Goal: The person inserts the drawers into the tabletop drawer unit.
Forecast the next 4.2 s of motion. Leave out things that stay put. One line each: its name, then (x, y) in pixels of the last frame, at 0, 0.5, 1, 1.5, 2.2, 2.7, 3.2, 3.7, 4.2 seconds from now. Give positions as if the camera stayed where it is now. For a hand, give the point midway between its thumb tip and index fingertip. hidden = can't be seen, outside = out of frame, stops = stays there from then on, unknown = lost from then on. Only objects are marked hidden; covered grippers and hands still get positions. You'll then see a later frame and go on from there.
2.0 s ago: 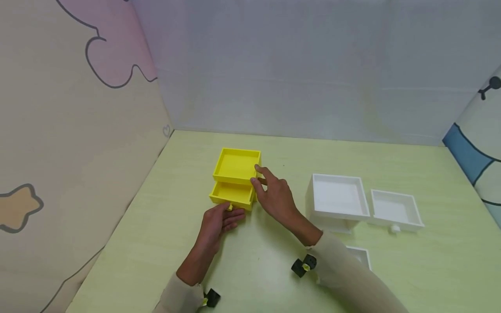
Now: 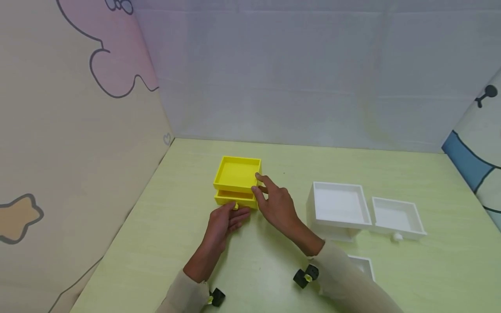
left hand: (237, 203) (237, 200) (237, 198) (238, 197) (238, 198) (242, 207) (255, 211) (275, 208) (289, 192)
right hand: (252, 181) (252, 182) (252, 182) (252, 182) (252, 182) (253, 182) (260, 188) (277, 201) (304, 235)

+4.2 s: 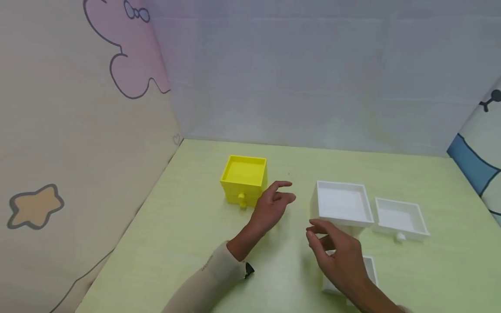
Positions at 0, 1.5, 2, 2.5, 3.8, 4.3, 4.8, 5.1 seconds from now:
white drawer with knob: (367, 271) (367, 271) hidden hidden (344, 261) (339, 254) stops
left hand: (293, 189) (325, 193) stops

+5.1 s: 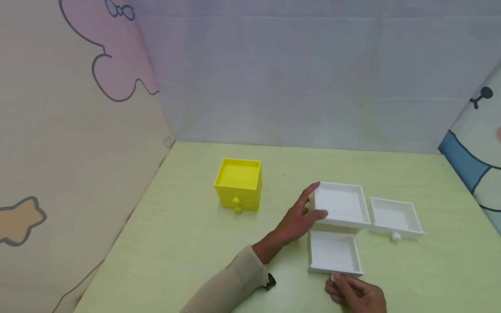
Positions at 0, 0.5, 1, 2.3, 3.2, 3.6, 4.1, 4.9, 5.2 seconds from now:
white drawer with knob: (335, 253) (335, 251) (335, 249) (337, 248) (336, 247) (336, 245) (336, 244) (335, 241) (336, 239)
right hand: (332, 274) (332, 274) (332, 272) (335, 268) (333, 267) (333, 265) (334, 265) (335, 261) (334, 258)

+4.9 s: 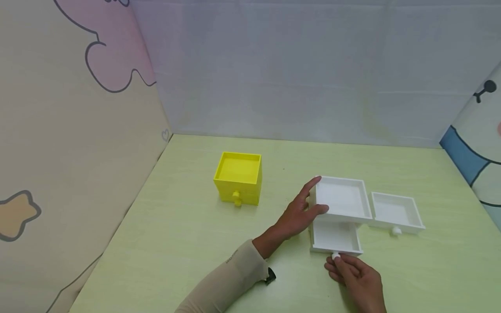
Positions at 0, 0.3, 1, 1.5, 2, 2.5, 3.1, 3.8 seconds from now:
right hand: (335, 256) (334, 252) (333, 244) (332, 241) (332, 236) (332, 234) (358, 234) (406, 231)

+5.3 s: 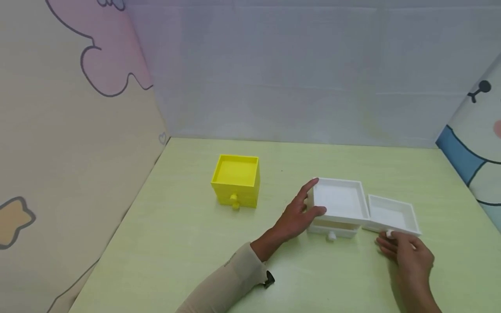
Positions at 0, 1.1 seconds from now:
white drawer with knob: (392, 215) (392, 226)

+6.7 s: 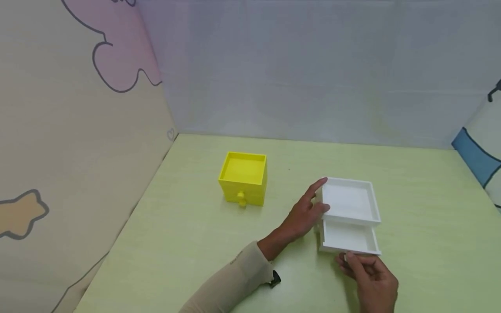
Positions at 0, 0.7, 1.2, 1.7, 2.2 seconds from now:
white drawer with knob: (349, 237) (349, 232) (348, 229) (347, 227) (347, 225)
right hand: (347, 257) (345, 248) (343, 244) (342, 239) (343, 233)

